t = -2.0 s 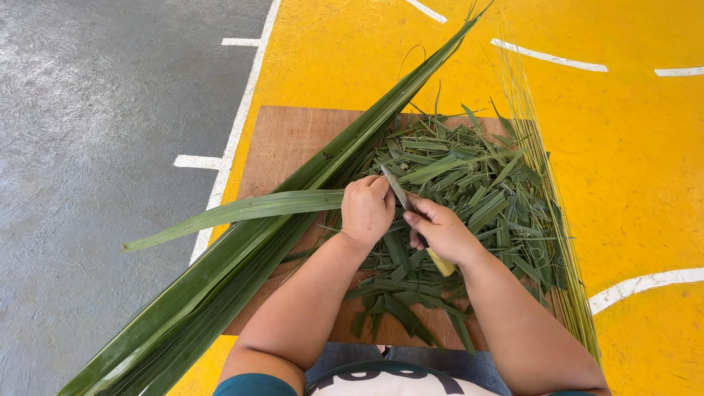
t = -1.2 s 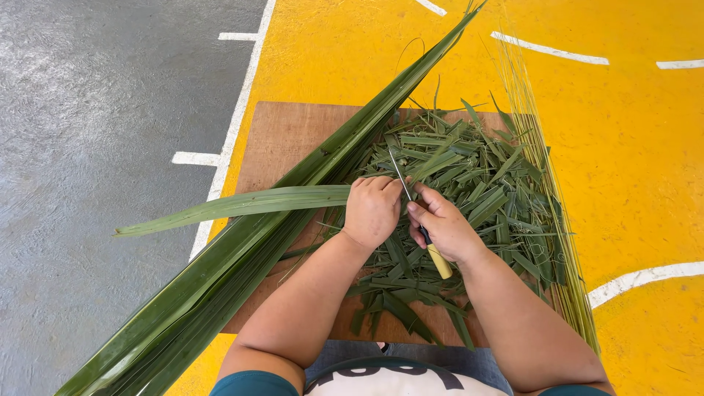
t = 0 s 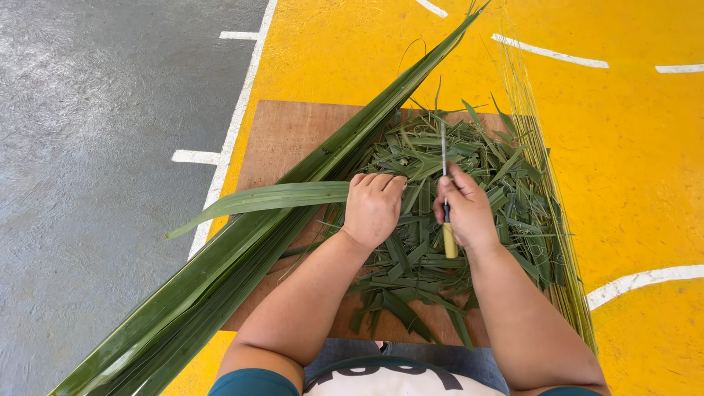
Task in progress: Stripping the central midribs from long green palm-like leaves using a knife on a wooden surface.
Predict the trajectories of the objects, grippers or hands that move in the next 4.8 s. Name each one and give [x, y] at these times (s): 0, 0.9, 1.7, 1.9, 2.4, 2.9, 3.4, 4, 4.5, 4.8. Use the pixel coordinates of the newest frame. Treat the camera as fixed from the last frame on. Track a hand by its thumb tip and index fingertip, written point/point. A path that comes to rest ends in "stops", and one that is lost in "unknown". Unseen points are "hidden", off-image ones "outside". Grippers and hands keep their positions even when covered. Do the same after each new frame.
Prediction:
knife with yellow handle: [445, 192] [431, 196] [556, 170] [600, 183] [514, 159] [427, 213] [421, 207] [465, 180] [440, 198] [458, 198]
single long green palm leaf: [313, 194] [304, 194] [302, 191] [299, 192] [290, 197] [303, 200] [313, 202] [299, 201] [302, 196] [306, 192]
left hand: [400, 188]/[404, 179] [398, 186]/[401, 179] [386, 175]/[388, 171] [382, 171]/[382, 169] [375, 170]/[377, 171] [398, 181]/[401, 183] [402, 187]/[407, 193] [405, 193]/[408, 199] [410, 204]/[413, 185] [417, 207]/[412, 182]
right hand: [443, 180]/[440, 159] [426, 205]/[434, 157] [567, 161]/[597, 145] [628, 168]/[664, 163] [502, 162]/[514, 143] [420, 207]/[413, 173] [414, 209]/[403, 182] [460, 172]/[464, 142] [422, 204]/[441, 156] [438, 194]/[458, 153]

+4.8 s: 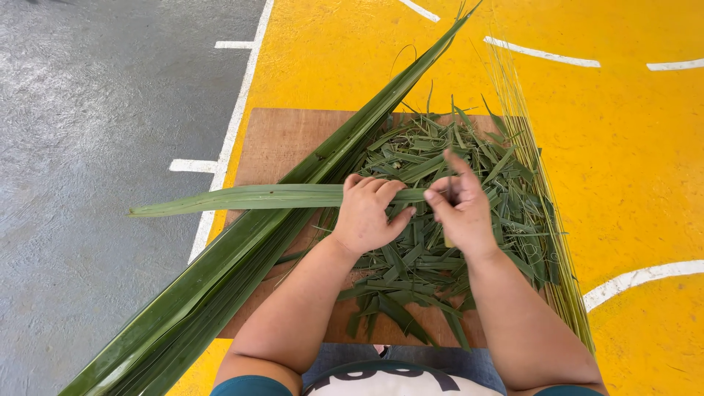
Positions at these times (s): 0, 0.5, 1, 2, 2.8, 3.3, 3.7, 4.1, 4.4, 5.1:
knife with yellow handle: [449, 198] [519, 168] [451, 197] [409, 203] [514, 155] [411, 217] [410, 219] [410, 209] [411, 201] [512, 158]
single long green palm leaf: [297, 196] [296, 209] [267, 218] [274, 226] [259, 241] [250, 250] stops
left hand: [408, 208]/[402, 183] [402, 206]/[394, 183] [384, 184]/[378, 184] [390, 189]/[393, 191] [382, 190]/[379, 193] [375, 185]/[374, 183] [383, 192]/[378, 198] [389, 195]/[384, 197] [389, 193]/[385, 193] [378, 185]/[374, 185]
right hand: [429, 194]/[448, 152] [497, 160]/[532, 136] [450, 185]/[452, 153] [404, 206]/[406, 172] [508, 159]/[527, 131] [403, 216]/[393, 204] [401, 217]/[393, 205] [404, 209]/[406, 202] [409, 206]/[411, 197] [500, 161]/[506, 158]

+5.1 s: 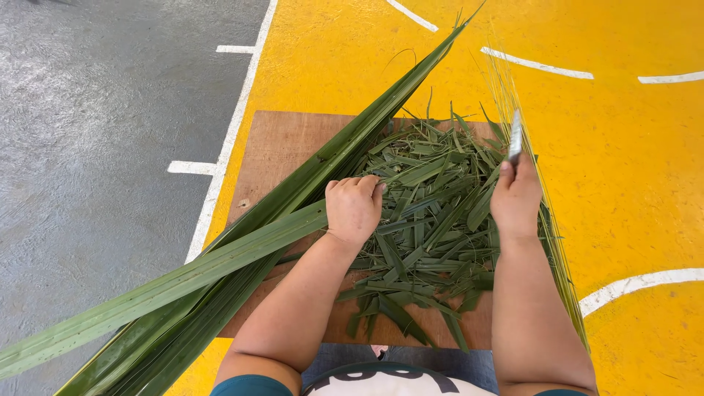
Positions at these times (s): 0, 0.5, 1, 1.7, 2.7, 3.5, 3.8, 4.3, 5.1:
knife with yellow handle: [514, 162] [434, 200] [505, 174] [414, 210] [412, 214] [412, 209] [415, 197] [470, 171] [540, 165]
single long green palm leaf: [248, 249] [244, 253] [296, 209] [267, 227] [264, 236] [271, 234] [266, 241] [262, 242] [256, 246]
left hand: [381, 185]/[377, 185] [401, 202]/[398, 174] [389, 204]/[375, 181] [377, 186]/[373, 180] [382, 187]/[381, 186] [388, 190]/[389, 189] [388, 189]/[388, 184] [385, 187]/[384, 184] [373, 177]/[367, 176]
right hand: [501, 164]/[507, 161] [411, 200]/[415, 199] [480, 170]/[485, 165] [406, 212]/[411, 196] [403, 212]/[405, 203] [404, 208]/[409, 197] [411, 201]/[418, 190] [462, 173]/[472, 168] [522, 163]/[543, 143]

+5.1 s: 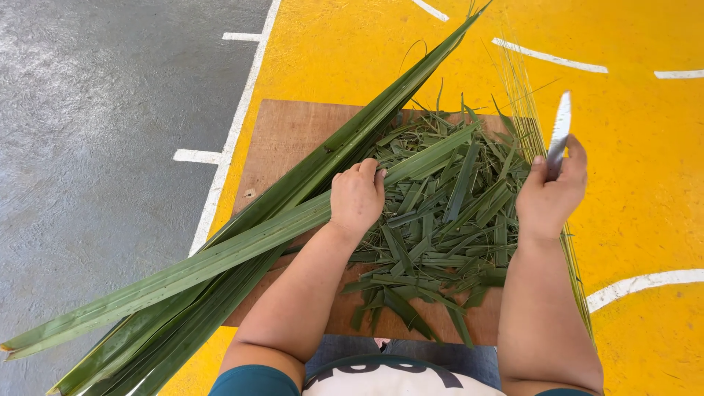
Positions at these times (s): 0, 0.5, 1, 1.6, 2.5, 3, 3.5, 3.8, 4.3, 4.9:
knife with yellow handle: [553, 163] [417, 217] [418, 210] [479, 169] [464, 191] [529, 175] [422, 215] [422, 205] [436, 189] [502, 160]
single long green palm leaf: [262, 239] [285, 244] [284, 252] [285, 250] [271, 236] [315, 228] [311, 233] [307, 238] [312, 236] [313, 231]
left hand: [381, 172]/[375, 171] [395, 179]/[393, 175] [396, 178]/[395, 176] [408, 186]/[404, 184] [419, 199]/[408, 175] [414, 208]/[394, 193] [405, 188]/[388, 186] [403, 187]/[395, 184] [404, 189]/[396, 191] [402, 195]/[393, 191]
right hand: [534, 160]/[557, 140] [411, 211]/[408, 177] [411, 211]/[411, 181] [468, 174]/[478, 147] [449, 179]/[447, 182] [520, 158]/[517, 157] [418, 206]/[410, 191] [418, 210]/[410, 192] [432, 195]/[434, 168] [493, 166]/[506, 137]

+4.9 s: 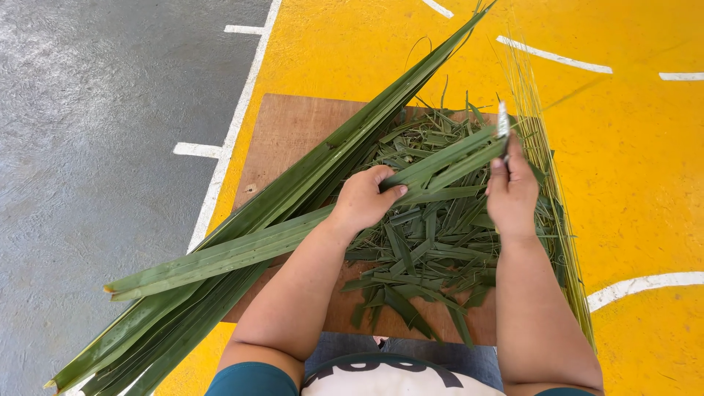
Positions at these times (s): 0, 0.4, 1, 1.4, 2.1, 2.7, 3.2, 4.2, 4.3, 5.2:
knife with yellow handle: [505, 156] [470, 189] [436, 202] [427, 214] [424, 210] [436, 216] [430, 204] [513, 163] [507, 179] [499, 178]
single long green palm leaf: [313, 225] [301, 223] [301, 222] [304, 219] [304, 223] [307, 213] [305, 212] [291, 226] [295, 226] [328, 218]
left hand: [404, 190]/[395, 187] [389, 180]/[381, 173] [388, 179]/[387, 171] [392, 177]/[389, 179] [395, 181]/[396, 182] [398, 181]/[395, 183] [395, 182]/[395, 185] [387, 173]/[380, 177] [390, 176]/[383, 177] [410, 198]/[388, 190]
right hand: [496, 162]/[510, 133] [460, 187]/[457, 163] [429, 197]/[420, 180] [420, 206]/[406, 197] [416, 205]/[408, 199] [429, 205]/[412, 206] [422, 203]/[422, 197] [509, 160]/[510, 162] [505, 161]/[497, 157] [504, 161]/[492, 154]

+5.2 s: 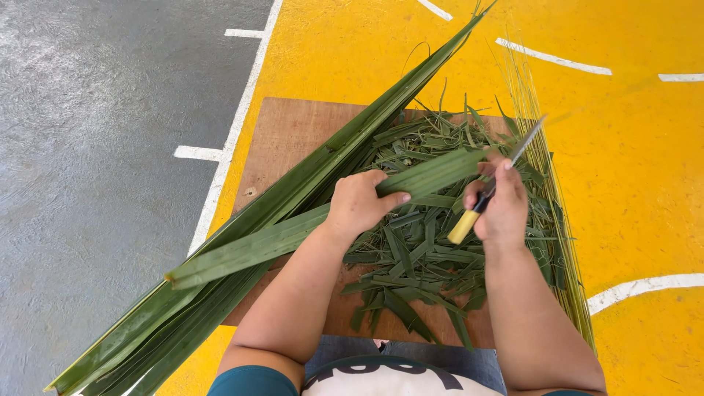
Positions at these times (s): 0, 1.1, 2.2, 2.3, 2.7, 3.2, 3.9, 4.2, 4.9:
knife with yellow handle: [497, 179] [422, 209] [419, 199] [423, 193] [429, 190] [459, 174] [502, 163] [428, 204] [421, 208]
single long green palm leaf: [328, 220] [332, 217] [328, 218] [328, 218] [329, 216] [328, 219] [308, 218] [308, 218] [318, 218]
left hand: [409, 200]/[387, 192] [402, 187]/[388, 188] [400, 186]/[388, 191] [402, 188]/[389, 192] [403, 190]/[390, 195] [407, 193]/[394, 196] [389, 184]/[366, 185] [384, 182]/[370, 176] [394, 186]/[387, 188]
right hand: [502, 163]/[491, 156] [416, 205]/[406, 187] [412, 204]/[415, 182] [417, 199]/[420, 174] [424, 193]/[427, 170] [453, 177]/[459, 153] [496, 162]/[514, 138] [422, 203]/[418, 174] [413, 208]/[408, 196]

